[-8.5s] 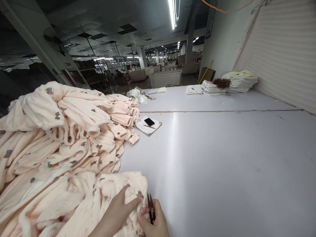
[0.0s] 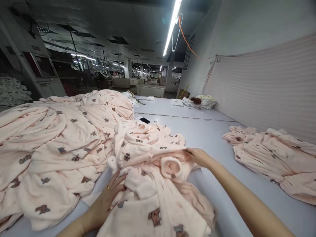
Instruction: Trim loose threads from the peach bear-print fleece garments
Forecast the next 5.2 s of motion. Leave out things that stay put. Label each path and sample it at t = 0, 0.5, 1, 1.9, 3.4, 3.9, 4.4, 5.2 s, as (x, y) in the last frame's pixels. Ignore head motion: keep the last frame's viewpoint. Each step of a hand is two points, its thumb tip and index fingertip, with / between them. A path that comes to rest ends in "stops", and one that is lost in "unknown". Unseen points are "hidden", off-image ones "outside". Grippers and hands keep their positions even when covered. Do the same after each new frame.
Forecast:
black thread snips: hidden outside outside outside outside (221, 231) outside outside
peach bear-print fleece garment: (153, 201) (142, 223) (142, 234) (144, 235) outside (163, 222) (163, 225) (156, 226)
left hand: (122, 202)/(128, 186) outside outside (151, 232)/(158, 227) (157, 206)/(157, 198) (198, 234)/(192, 225) (176, 232)/(181, 227) (167, 227)/(170, 230)
right hand: (187, 155)/(181, 155) outside/(192, 216) outside outside/(171, 236) outside (212, 226)/(209, 227) outside/(191, 233) outside/(180, 222)

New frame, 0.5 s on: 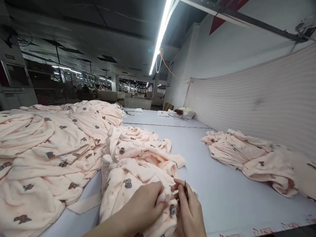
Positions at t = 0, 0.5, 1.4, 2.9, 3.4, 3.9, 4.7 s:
black thread snips: (186, 192) (168, 213) (167, 203) (194, 190) (194, 191) (183, 201) (173, 199)
peach bear-print fleece garment: (138, 190) (138, 199) (140, 196) (146, 196) (154, 188) (154, 191) (148, 191)
left hand: (163, 203)/(160, 202) (145, 211)/(147, 213) (145, 190)/(150, 188) (149, 171)/(149, 169) (177, 187)/(174, 186) (163, 193)/(167, 192) (156, 186)/(159, 192)
right hand: (182, 187)/(174, 182) (165, 213)/(163, 210) (162, 202)/(160, 194) (194, 193)/(188, 195) (188, 188)/(187, 191) (178, 202)/(174, 195) (167, 201)/(166, 189)

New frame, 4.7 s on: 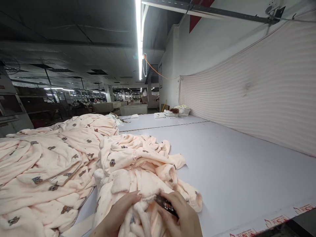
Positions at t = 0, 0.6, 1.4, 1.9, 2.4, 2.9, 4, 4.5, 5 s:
black thread snips: (166, 205) (161, 202) (194, 202) (180, 204) (171, 203) (168, 203) (189, 198) (170, 217) (156, 223)
peach bear-print fleece garment: (138, 201) (138, 200) (148, 205) (144, 200) (141, 201) (138, 199) (140, 206) (124, 214) (118, 217)
left hand: (145, 194)/(149, 200) (150, 196)/(155, 202) (157, 209)/(159, 213) (170, 211)/(167, 208) (152, 203)/(154, 198) (149, 192)/(150, 200) (153, 204)/(154, 209) outside (139, 236)/(148, 231)
right hand: (160, 207)/(159, 194) (159, 204)/(156, 196) (197, 200)/(189, 208) (175, 199)/(175, 199) (168, 207)/(166, 200) (161, 203)/(160, 195) (188, 198)/(184, 203) (163, 217)/(161, 222) (154, 223)/(150, 223)

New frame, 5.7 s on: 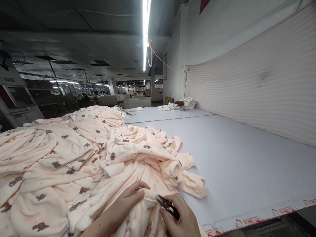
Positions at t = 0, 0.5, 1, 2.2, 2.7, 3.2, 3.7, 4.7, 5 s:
black thread snips: (168, 206) (167, 203) (191, 199) (159, 230) (155, 217) (158, 215) (180, 223) (158, 151) (147, 149)
peach bear-print fleece garment: (131, 197) (130, 202) (135, 203) (125, 209) (123, 207) (123, 215) (123, 215) (143, 164) (140, 156)
left hand: (146, 191)/(148, 190) (146, 192)/(150, 188) (156, 198)/(161, 200) (138, 211)/(147, 203) (140, 205)/(142, 204) (144, 214)/(145, 215) (149, 231)/(149, 234) (143, 160)/(145, 152) (141, 155)/(144, 148)
right hand: (164, 208)/(161, 203) (165, 201)/(162, 200) (189, 203)/(186, 210) (150, 221)/(151, 227) (152, 222)/(153, 208) (159, 217)/(156, 212) (176, 221)/(172, 226) (155, 151)/(153, 153) (142, 151)/(144, 153)

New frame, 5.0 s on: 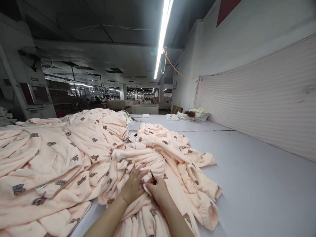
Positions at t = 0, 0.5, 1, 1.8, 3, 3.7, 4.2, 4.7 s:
black thread snips: (153, 178) (167, 183) outside outside outside hidden hidden outside
peach bear-print fleece garment: (141, 188) (141, 197) outside outside outside outside outside outside
left hand: (142, 184)/(148, 173) (143, 184)/(149, 176) outside outside outside unknown
right hand: (145, 181)/(148, 184) (164, 180)/(162, 187) outside outside outside unknown

